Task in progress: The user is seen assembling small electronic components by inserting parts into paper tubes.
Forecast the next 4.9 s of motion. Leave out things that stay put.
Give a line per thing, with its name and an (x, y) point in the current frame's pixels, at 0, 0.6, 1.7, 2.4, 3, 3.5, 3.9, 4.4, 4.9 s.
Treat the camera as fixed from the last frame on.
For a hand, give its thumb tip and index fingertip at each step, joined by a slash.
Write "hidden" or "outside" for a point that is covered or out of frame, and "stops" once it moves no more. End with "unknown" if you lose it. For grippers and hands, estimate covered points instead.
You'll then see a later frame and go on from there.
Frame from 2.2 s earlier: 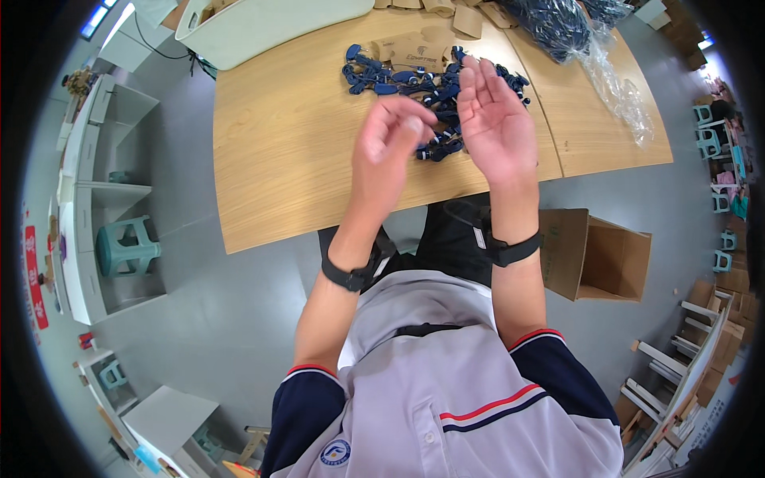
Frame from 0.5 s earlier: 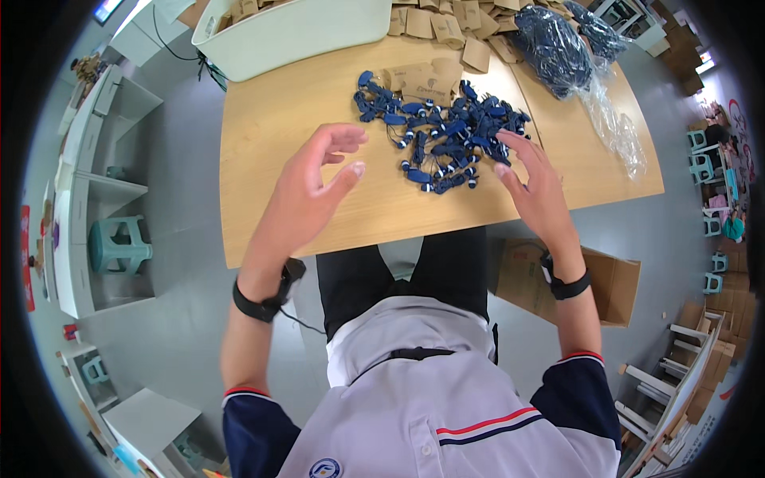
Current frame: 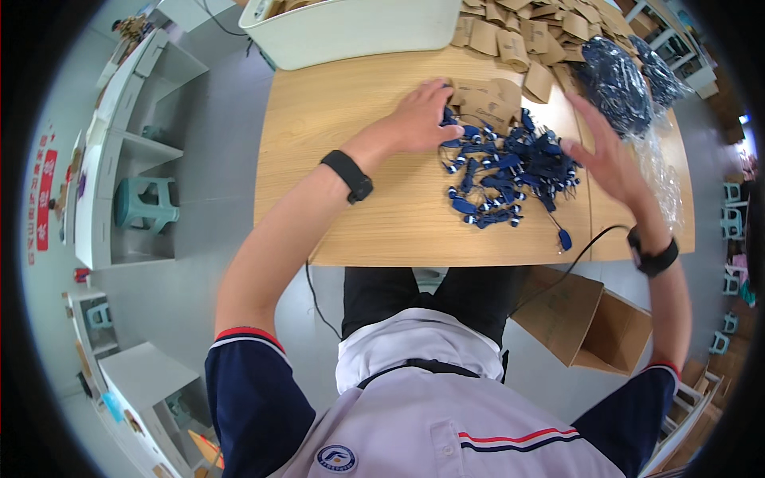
pile of blue earphones: (516, 167) (516, 167) (540, 173) (568, 160) stops
small batch of kraft sleeves: (485, 102) (491, 113) (500, 119) (467, 88) (460, 85) (404, 109) (313, 114) stops
left hand: (458, 131)/(443, 88) (481, 157)/(475, 106) (521, 121)/(535, 107) (488, 151)/(503, 108) (457, 87)/(473, 66) (440, 108)/(446, 79) (378, 128)/(382, 112) (411, 156)/(419, 141) (513, 34)/(486, 8)
right hand: (567, 142)/(573, 97) (518, 104)/(506, 62) (501, 276)/(514, 223) (487, 260)/(494, 213) unknown

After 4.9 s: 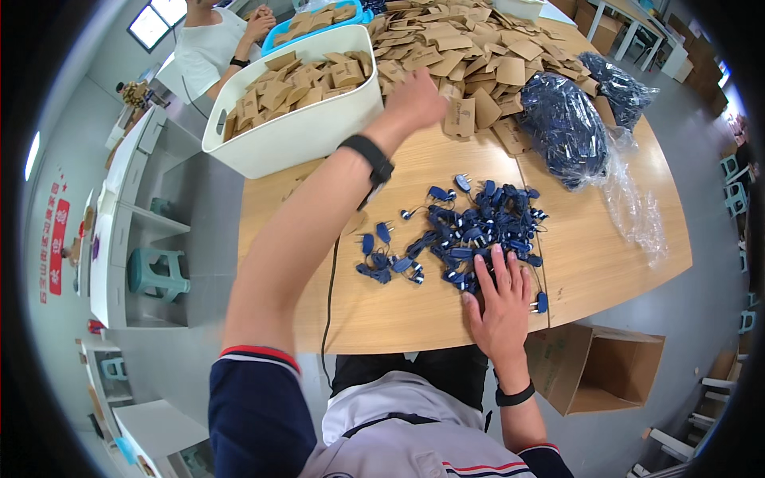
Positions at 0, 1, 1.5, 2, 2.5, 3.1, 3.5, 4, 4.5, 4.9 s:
pile of blue earphones: (480, 229) (480, 229) (480, 229) (482, 245) (445, 255) stops
large batch of kraft sleeves: (428, 90) (439, 152) (376, 179) (353, 183) stops
coiled blue earphones: hidden hidden hidden hidden hidden (435, 236) (417, 240) (406, 294) (412, 323) (402, 323)
kraft paper pillow box: hidden hidden hidden (268, 260) (268, 260) (268, 260) (268, 260) (268, 260) (281, 264) (290, 266)
left hand: (448, 99)/(421, 75) (445, 161)/(426, 123) (375, 189)/(363, 150) (392, 299)/(376, 244) (394, 320)/(364, 255) (367, 350)/(348, 307) (362, 344)/(348, 296) (403, 291)/(423, 270) (259, 271)/(265, 244) (272, 277)/(281, 256)
right hand: (472, 296)/(481, 257) (472, 296)/(484, 263) (485, 294)/(493, 264) (508, 285)/(535, 247) (471, 290)/(475, 275) (426, 238)/(439, 221) (420, 244)/(422, 228) (435, 284)/(426, 258) (415, 318)/(396, 310) (399, 327)/(407, 304)

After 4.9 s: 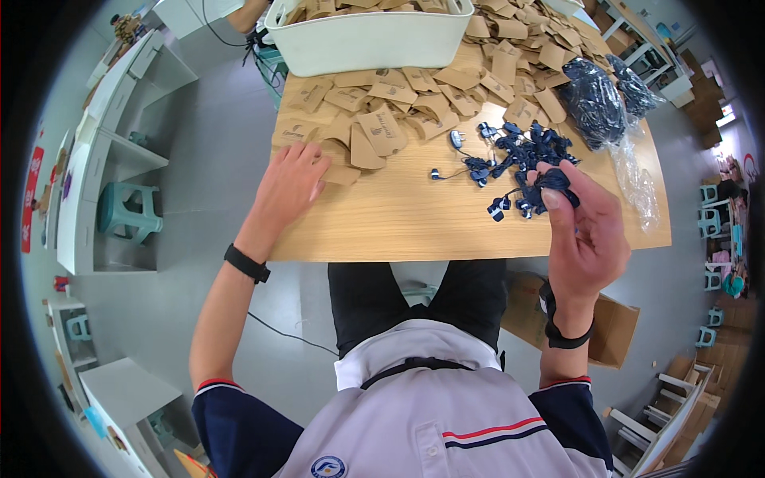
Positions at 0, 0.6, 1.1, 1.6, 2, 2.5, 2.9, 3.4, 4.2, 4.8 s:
coiled blue earphones: (551, 185) (591, 226) (579, 252) (501, 242) hidden hidden hidden hidden hidden hidden
kraft paper pillow box: (332, 171) (500, 240) (480, 244) (475, 251) (461, 249) (442, 228) (505, 195) (504, 222) (504, 240) (518, 228)
left hand: (310, 181)/(325, 158) (525, 255)/(515, 231) (518, 255)/(504, 241) (508, 263)/(510, 238) (481, 262)/(483, 256) (458, 227)/(472, 223) (499, 227)/(492, 179) (480, 259)/(501, 256) (498, 237)/(494, 217) (495, 270)/(513, 256)
right hand: (545, 190)/(561, 166) (603, 226)/(616, 189) (597, 251)/(588, 245) (514, 249)/(506, 221) (492, 256)/(478, 234) (488, 248)/(496, 210) (503, 245)/(513, 224) (508, 267)/(519, 192) (475, 246)/(482, 212) (500, 246)/(496, 203)

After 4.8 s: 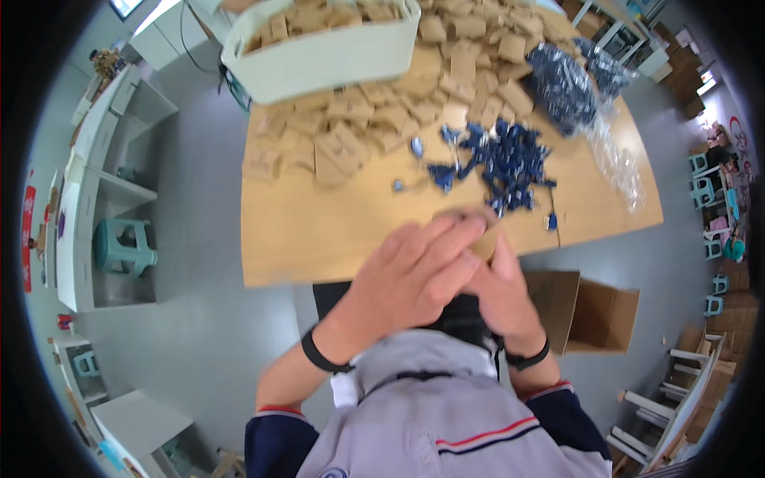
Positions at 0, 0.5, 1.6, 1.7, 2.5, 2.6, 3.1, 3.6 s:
kraft paper pillow box: (476, 237) (448, 281) (463, 278) (468, 277) (487, 290) (473, 290) (292, 28) hidden
left hand: (459, 280)/(467, 267) (435, 295)/(462, 240) (440, 263)/(454, 249) (448, 265)/(464, 251) (466, 310)/(488, 247) (457, 311)/(482, 253) (312, 38)/(284, 14) (352, 186)/(341, 130)
right hand: (454, 257)/(449, 214) (459, 267)/(456, 250) (452, 267)/(443, 244) (445, 276)/(435, 254) (515, 292)/(459, 302) (512, 274)/(440, 304) (460, 203)/(464, 186) (425, 151)/(433, 134)

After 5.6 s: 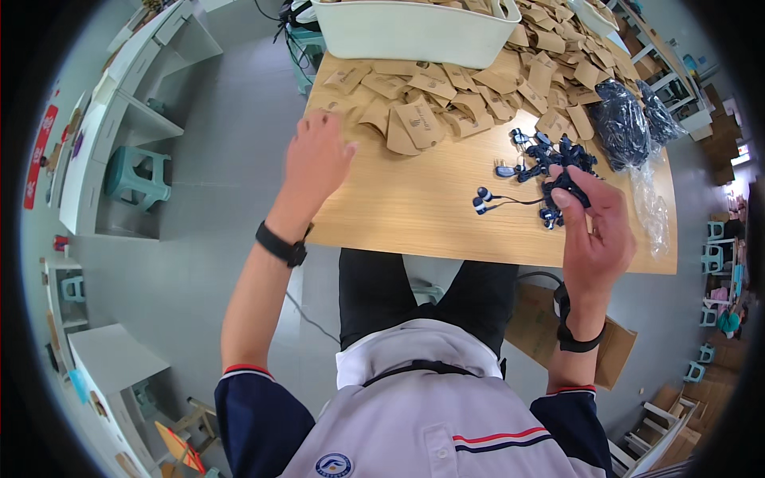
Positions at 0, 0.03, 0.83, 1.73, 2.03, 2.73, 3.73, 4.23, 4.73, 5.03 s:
coiled blue earphones: (564, 189) (565, 189) (627, 208) (629, 278) (614, 322) (490, 269) hidden hidden hidden hidden
kraft paper pillow box: (325, 110) (328, 108) (420, 176) (510, 303) (492, 274) (478, 279) (449, 244) (516, 207) (511, 216) (534, 249)
left hand: (354, 145)/(340, 112) (358, 141)/(343, 107) (430, 188)/(439, 163) (513, 313)/(533, 288) (515, 294)/(514, 264) (497, 298)/(509, 277) (463, 254)/(469, 243) (493, 214)/(479, 174) (497, 259)/(500, 241) (493, 295)/(504, 283)
right hand: (556, 190)/(565, 173) (558, 191)/(566, 175) (641, 194)/(658, 178) (646, 313)/(669, 269) (613, 328)/(648, 313) (510, 284)/(512, 260) (475, 262)/(472, 225) (502, 254)/(515, 241) (523, 275)/(528, 248) (544, 242)/(498, 226)

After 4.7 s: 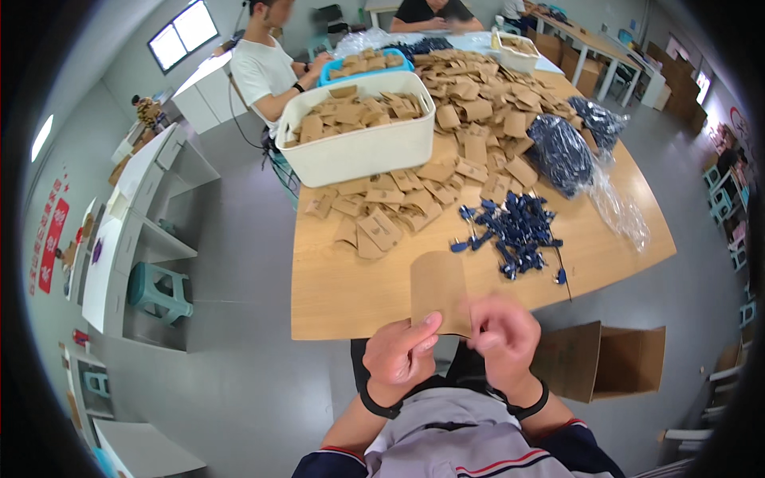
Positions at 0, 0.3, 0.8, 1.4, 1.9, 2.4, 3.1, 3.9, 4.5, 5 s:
kraft paper pillow box: (439, 292) (458, 310) (459, 338) (467, 350) (482, 315) (444, 330) (458, 275) (460, 395) (455, 350) (347, 109)
left hand: (435, 326)/(431, 312) (443, 354)/(444, 342) (439, 350)/(438, 344) (473, 359)/(466, 295) (468, 345)/(471, 324) (432, 341)/(451, 294) (430, 289)/(434, 283) (466, 369)/(475, 367) (453, 373)/(462, 311) (358, 119)/(345, 100)
right hand: (454, 332)/(450, 311) (456, 304)/(426, 303) (437, 359)/(430, 353) (448, 360)/(441, 342) (462, 317)/(456, 290) (457, 321)/(455, 303) (453, 306)/(461, 289) (468, 417)/(465, 398) (476, 342)/(423, 351) (545, 305)/(547, 296)

